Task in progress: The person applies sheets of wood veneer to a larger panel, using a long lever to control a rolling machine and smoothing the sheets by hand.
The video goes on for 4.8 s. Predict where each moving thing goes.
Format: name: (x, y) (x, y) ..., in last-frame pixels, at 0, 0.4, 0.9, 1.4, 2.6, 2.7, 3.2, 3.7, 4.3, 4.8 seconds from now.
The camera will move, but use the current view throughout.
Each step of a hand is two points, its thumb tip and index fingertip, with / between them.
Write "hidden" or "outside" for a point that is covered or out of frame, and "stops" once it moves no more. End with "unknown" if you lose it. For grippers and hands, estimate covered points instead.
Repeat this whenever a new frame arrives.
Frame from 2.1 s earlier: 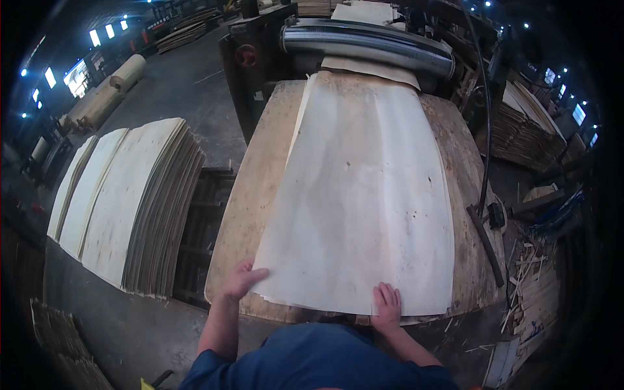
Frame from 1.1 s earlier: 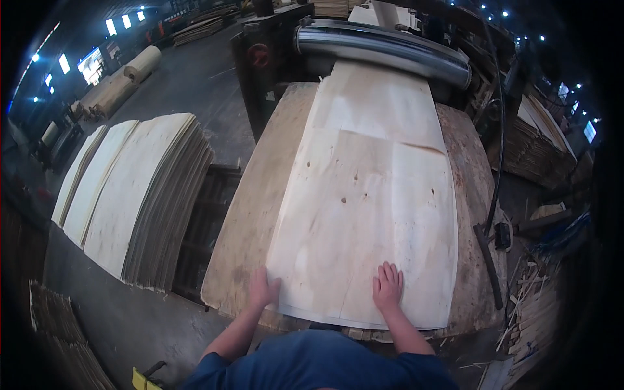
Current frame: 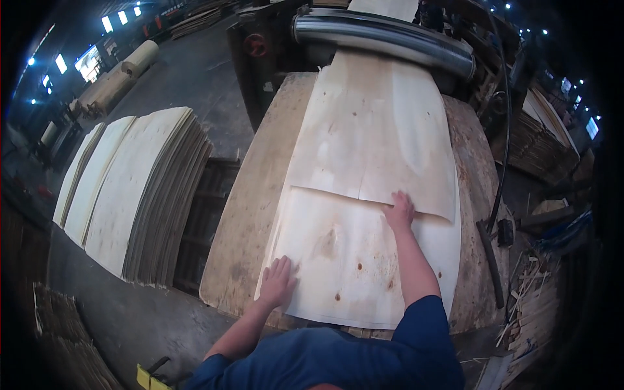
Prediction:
pale veneer sheet: (376, 127) (364, 85) (364, 85) hidden hidden hidden hidden hidden hidden hidden
pale knotted veneer sheet: (363, 249) (363, 249) (366, 189) (370, 133) hidden hidden hidden hidden hidden hidden
pale knotted veneer sheet: hidden hidden hidden (357, 260) (364, 180) (366, 162) (376, 113) (376, 113) hidden hidden
pale knotted veneer sheet: hidden hidden hidden hidden (341, 310) (341, 310) (341, 310) (341, 310) (365, 218) (370, 205)
left hand: (297, 283)/(287, 260) (285, 281)/(274, 264) (272, 285)/(279, 281) (293, 282)/(284, 263) (246, 256)/(248, 253) (257, 268)/(253, 260) (284, 289)/(266, 267) (281, 289)/(279, 282) (252, 286)/(254, 283) (259, 289)/(255, 285)
right hand: (387, 208)/(393, 195) (373, 284)/(381, 270) (365, 322)/(373, 303) (381, 211)/(385, 195) (376, 297)/(376, 278) (379, 272)/(379, 252) (371, 246)/(377, 234) (354, 322)/(370, 304) (441, 327)/(439, 332) unknown

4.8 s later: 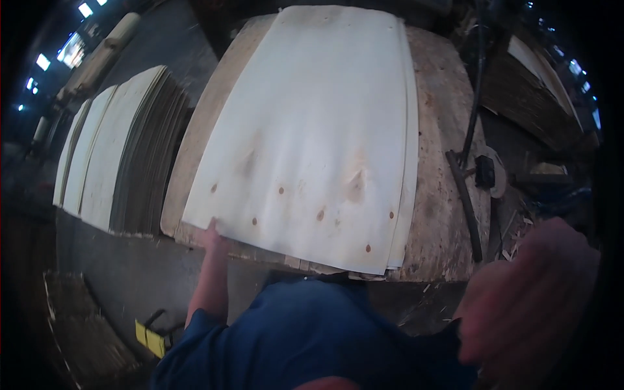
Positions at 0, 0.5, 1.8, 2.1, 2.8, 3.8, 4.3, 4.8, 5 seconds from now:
long black metal lever: (481, 68) (481, 68) (483, 50) (478, 43) (465, 41) (378, 8) (386, 10) (384, 4) outside
pale knotted veneer sheet: (314, 127) (317, 118) (325, 109) (320, 92) stops
left hand: (212, 217)/(212, 215) (239, 226)/(238, 224) (240, 232)/(236, 227) (236, 243)/(232, 239) (459, 116)/(448, 123) (399, 44)/(389, 51) (405, 51)/(395, 55) (383, 31)/(391, 41) (362, 107)/(358, 96)
right hand: outside/(467, 381) outside/(503, 376) (463, 148)/(472, 148) (452, 148)/(461, 150) (388, 220)/(397, 214) (377, 167)/(385, 154) (387, 166)/(392, 156) (380, 118)/(380, 113) (389, 98)/(388, 102)

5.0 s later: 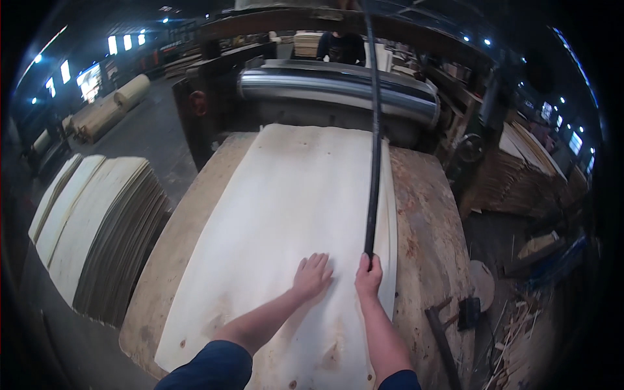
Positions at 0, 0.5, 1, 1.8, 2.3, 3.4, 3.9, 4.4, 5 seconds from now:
left hand: (331, 267)/(328, 251) (327, 279)/(324, 262) (327, 278)/(325, 264) unknown

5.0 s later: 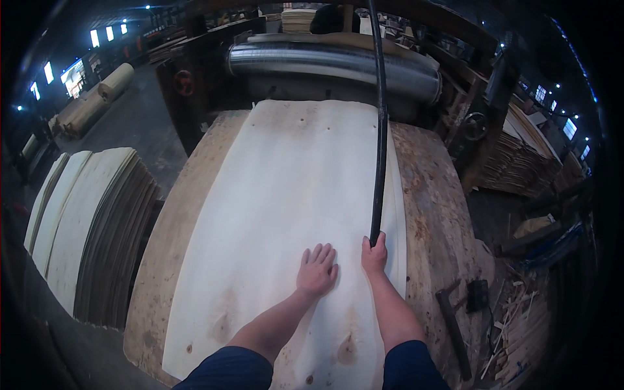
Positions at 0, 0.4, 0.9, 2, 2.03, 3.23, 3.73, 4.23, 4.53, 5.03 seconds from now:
long black metal lever: (382, 109) (384, 109) (392, 107) (566, 142) (567, 143) (521, 198) (494, 212) (493, 182) stops
left hand: (335, 267)/(333, 251) (335, 267)/(333, 251) (335, 267)/(332, 251) (553, 86)/(550, 94) (555, 86)/(553, 94) (359, 306)/(366, 287) (302, 339)/(300, 318) (307, 334)/(308, 316) (229, 352)/(223, 333) (213, 354)/(201, 332)
right hand: (365, 238)/(376, 233) (365, 238)/(375, 234) (376, 246)/(386, 240) unknown

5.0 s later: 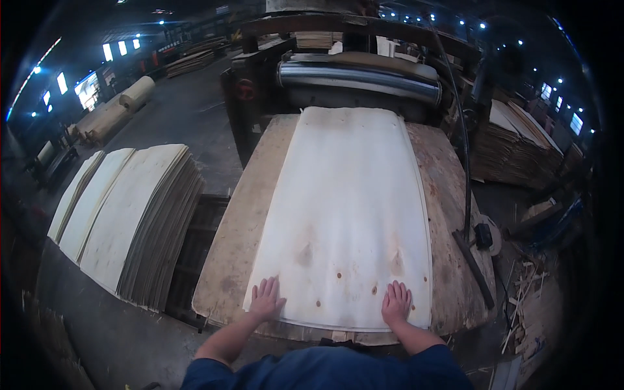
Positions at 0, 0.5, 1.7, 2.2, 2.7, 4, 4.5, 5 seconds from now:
pale knotted veneer sheet: (347, 207) (347, 207) (343, 209) (338, 183) (354, 146) hidden hidden hidden
pale knotted veneer sheet: hidden hidden hidden (325, 300) (325, 300) (357, 158) (354, 121) hidden
pale streaked veneer sheet: hidden hidden hidden hidden hidden (330, 215) (330, 215) (310, 199)
right hand: (386, 297)/(390, 286) (384, 300)/(388, 289) (346, 326)/(360, 311) (353, 278)/(353, 265) (353, 227)/(356, 219) (361, 230)/(363, 219) (347, 310)/(356, 296) (354, 312)/(350, 294)

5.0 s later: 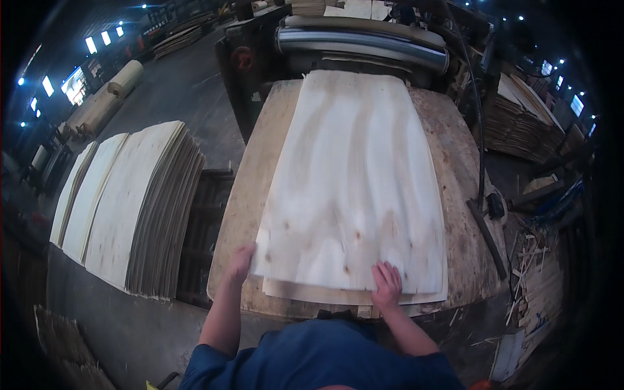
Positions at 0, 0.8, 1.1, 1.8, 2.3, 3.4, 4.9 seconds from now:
pale streaked veneer sheet: (353, 171) (366, 79) (366, 79) hidden hidden hidden hidden
pale streaked veneer sheet: (346, 296) (346, 296) (359, 186) (360, 132) (358, 91) hidden hidden
pale knotted veneer sheet: hidden hidden hidden (354, 247) (354, 247) (382, 141) hidden
left hand: (258, 248)/(265, 247) (282, 275)/(265, 261) (281, 272)/(283, 267) (291, 278)/(283, 258) (278, 271)/(265, 261) (291, 251)/(285, 242) outside
right hand: (378, 285)/(375, 267) (368, 269)/(373, 255) (356, 306)/(365, 284) (372, 201)/(368, 187) (367, 272)/(373, 258) (404, 222)/(402, 207) (302, 293)/(296, 278)

